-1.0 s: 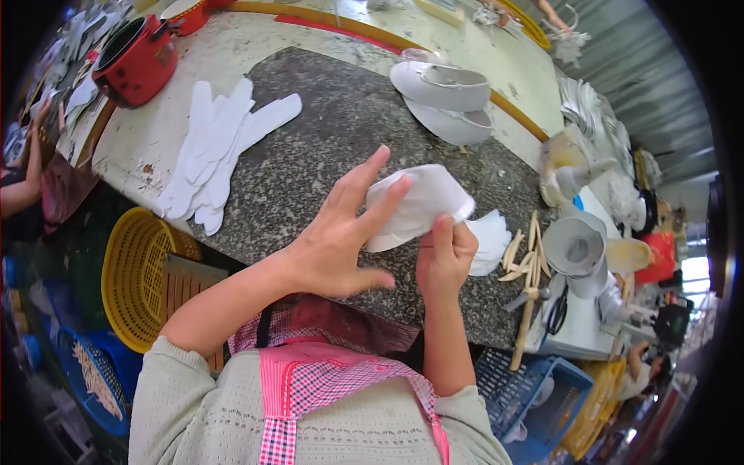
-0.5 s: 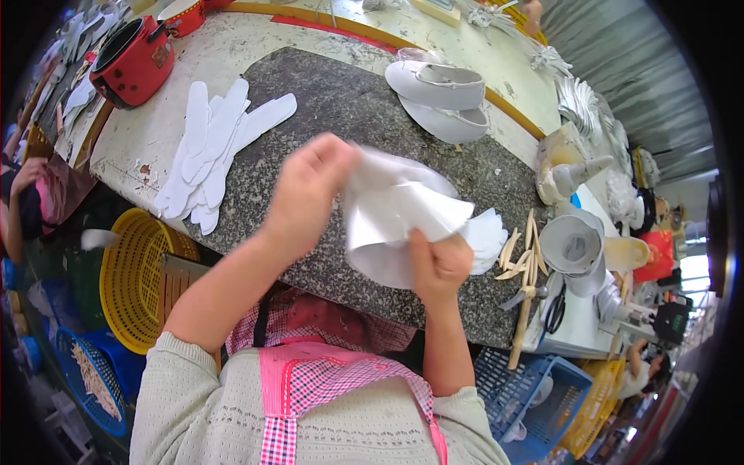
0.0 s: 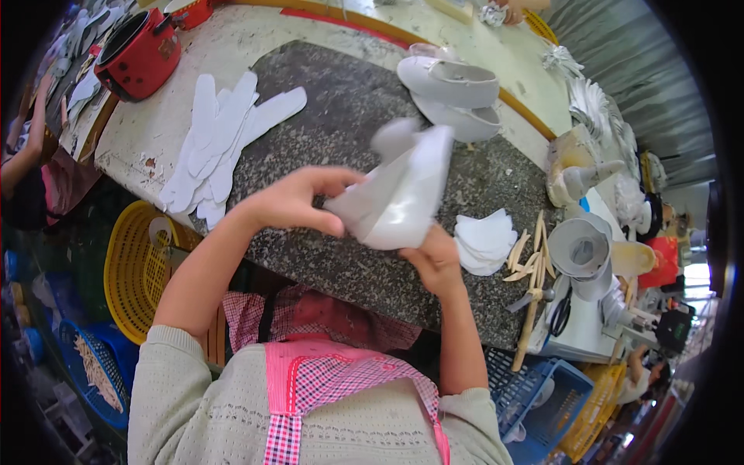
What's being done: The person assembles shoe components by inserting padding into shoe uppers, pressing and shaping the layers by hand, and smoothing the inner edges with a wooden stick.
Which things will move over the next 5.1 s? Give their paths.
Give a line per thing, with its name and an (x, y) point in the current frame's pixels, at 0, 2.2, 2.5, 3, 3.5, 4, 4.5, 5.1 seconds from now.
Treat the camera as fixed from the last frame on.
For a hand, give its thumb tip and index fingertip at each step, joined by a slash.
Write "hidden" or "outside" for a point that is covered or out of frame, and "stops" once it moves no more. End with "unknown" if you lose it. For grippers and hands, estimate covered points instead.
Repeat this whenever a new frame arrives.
white shoe upper with sparkly bow: (399, 192) (382, 200) (382, 200) (382, 200) (382, 200) (382, 200) (365, 175) (321, 218)
white padding strip: (203, 114) (84, 56) (106, 45) (85, 46) hidden (488, 163) (458, 222) hidden
left hand: (347, 226)/(353, 208) (116, 47)/(119, 43) (130, 51)/(133, 43) (99, 42)/(94, 42) unknown
right hand: (395, 256)/(396, 240) (233, 195)/(234, 154) (231, 194)/(234, 154) (232, 195)/(231, 154) (237, 137)/(256, 72) (465, 177)/(464, 161) (429, 240)/(439, 230) (348, 244)/(350, 225)

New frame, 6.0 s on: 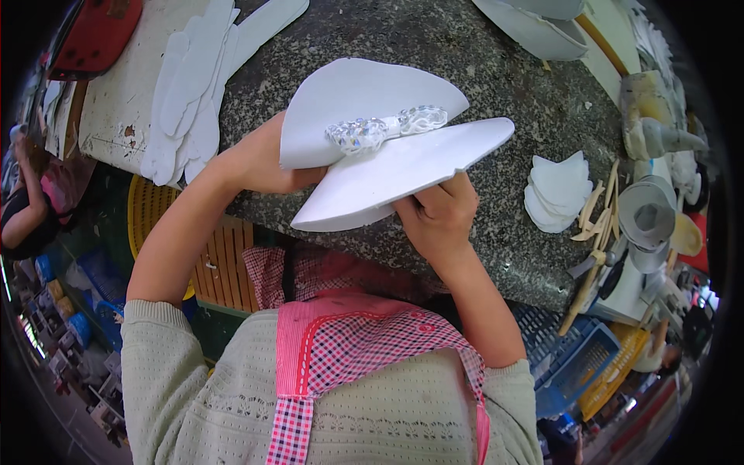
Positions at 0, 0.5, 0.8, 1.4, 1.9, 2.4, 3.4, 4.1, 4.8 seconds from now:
white shoe upper with sparkly bow: (389, 145) (394, 142) (389, 143) (417, 129) (413, 141) (411, 109) (462, 112) (347, 116) (343, 138)
left hand: (328, 179)/(348, 155) (320, 184)/(352, 151) (332, 177)/(329, 173) (348, 186)/(389, 144) (350, 180)/(383, 140) (354, 179)/(377, 154) (362, 143)/(394, 132) (332, 214)/(334, 208) (343, 216)/(353, 189)
right hand: (394, 190)/(398, 173) (385, 191)/(392, 177) (385, 194)/(393, 178) (452, 182)/(462, 165) (455, 170)/(461, 175) (431, 135)/(445, 122) (448, 164)/(459, 136) (382, 182)/(382, 148) (386, 158)/(386, 142)

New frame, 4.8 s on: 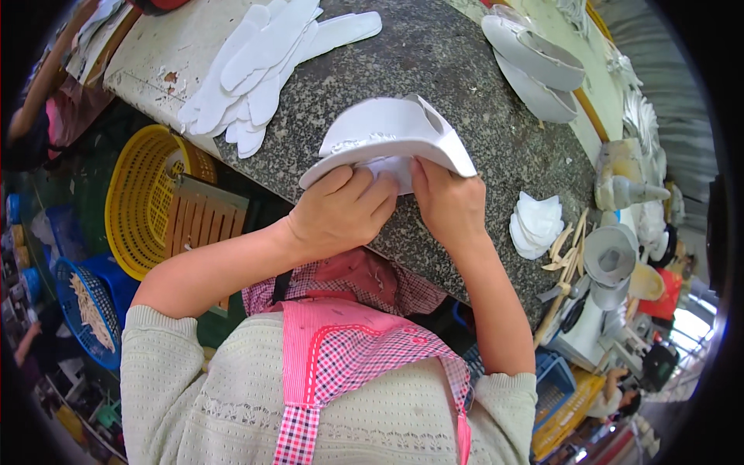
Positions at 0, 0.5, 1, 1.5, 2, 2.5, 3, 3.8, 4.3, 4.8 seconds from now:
white shoe upper with sparkly bow: (389, 142) (394, 142) (390, 154) (374, 143) (368, 137) (378, 156) (420, 140) (512, 153) (465, 132) (472, 138)
white padding strip: (393, 173) (395, 180) (386, 187) (381, 179) (378, 173) (382, 186) (422, 169) (443, 170) (456, 170) hidden
left hand: (369, 207)/(384, 185) (361, 220)/(371, 198) (352, 221)/(365, 199) (347, 197)/(358, 180) (349, 177)/(352, 168) (392, 258)/(408, 224) (383, 195)/(404, 172) (514, 179)/(496, 126) (423, 173)/(428, 166) (434, 188)/(424, 196)
right hand: (415, 168)/(418, 155) (420, 171)/(424, 168) (413, 189)/(408, 179) (415, 210)/(408, 181) (408, 212)/(405, 184) (414, 201)/(407, 183) (454, 205)/(444, 171) (535, 205)/(528, 158) (467, 195)/(465, 167) (455, 175)/(457, 161)

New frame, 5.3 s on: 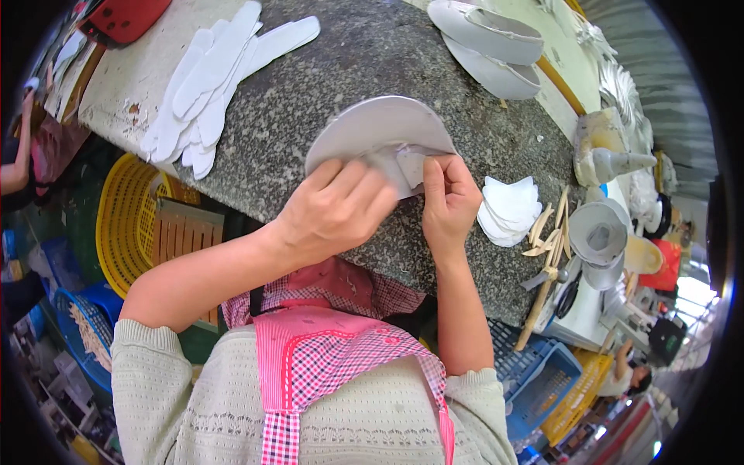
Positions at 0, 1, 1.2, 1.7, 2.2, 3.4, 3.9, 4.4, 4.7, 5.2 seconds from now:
white shoe upper with sparkly bow: (381, 142) (407, 138) (389, 140) (394, 140) (361, 155) (389, 230) (448, 185) (425, 102) (432, 93) (444, 88)
white padding strip: hidden (399, 171) (380, 174) (383, 186) (381, 189) hidden hidden (418, 145) hidden hidden
left hand: (370, 198)/(367, 197) (362, 217)/(360, 206) (356, 216)/(356, 201) (347, 222)/(356, 198) (338, 234)/(347, 213) (399, 243)/(385, 197) (419, 192)/(383, 148) (366, 166)/(382, 161) (381, 147)/(382, 142) (410, 173)/(411, 175)
right hand: (417, 162)/(417, 164) (403, 180)/(408, 165) (399, 188)/(398, 175) (408, 192)/(398, 171) (400, 215)/(388, 186) (429, 244)/(426, 193) (479, 240)/(501, 187) (421, 189)/(425, 187) (408, 161)/(419, 134) (418, 155)/(431, 126)

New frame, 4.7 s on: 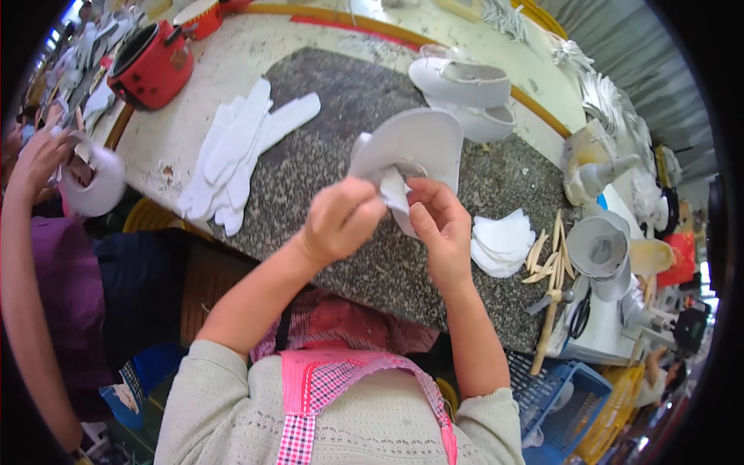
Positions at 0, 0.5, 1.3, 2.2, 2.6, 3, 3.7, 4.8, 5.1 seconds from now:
white shoe upper with sparkly bow: (413, 157) (421, 152) (398, 171) (391, 186) (389, 193) (390, 191) (375, 202) (417, 232) (409, 220)
left hand: (378, 206)/(376, 202) (400, 224)/(398, 225) (389, 233)/(393, 221) (363, 251)/(366, 240) (365, 255)/(366, 245) (364, 257)/(364, 248) (349, 275)/(356, 258) (404, 236)/(394, 213) (398, 238)/(393, 230)
right hand: (399, 215)/(409, 192) (409, 209)/(418, 184) (425, 213)/(429, 197) (413, 220)/(415, 215) (398, 243)/(397, 224) (395, 247)/(389, 231) (401, 256)/(388, 234) (426, 237)/(433, 223) (428, 252)/(431, 233)

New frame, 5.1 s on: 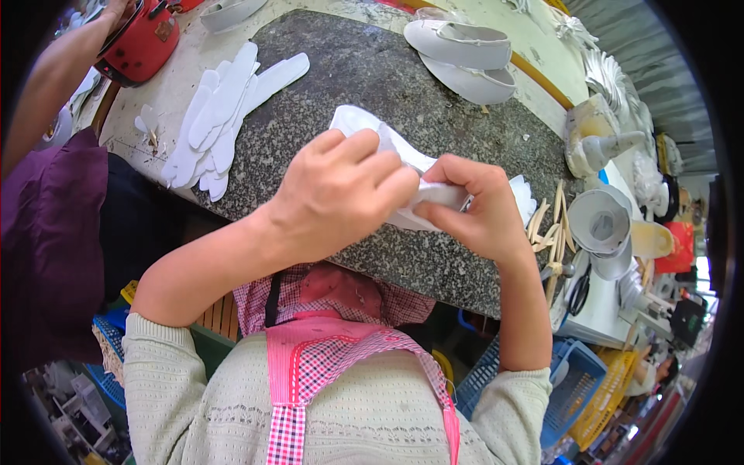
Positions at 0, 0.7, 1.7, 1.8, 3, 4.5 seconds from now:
white shoe upper with sparkly bow: (401, 174) (373, 133) (402, 187) (393, 194) (388, 129) (400, 150)
white padding strip: hidden hidden hidden hidden (423, 190) (397, 206)
left hand: (389, 194)/(384, 184) (384, 193)/(375, 206) (389, 177)/(392, 169) (393, 183)/(391, 175) (382, 189)/(375, 191) (367, 219)/(368, 216)
right hand: (422, 211)/(425, 189) (414, 169)/(418, 168) (414, 181)/(412, 169) (418, 180)/(410, 170) (421, 198)/(423, 172) (415, 214)/(410, 204)

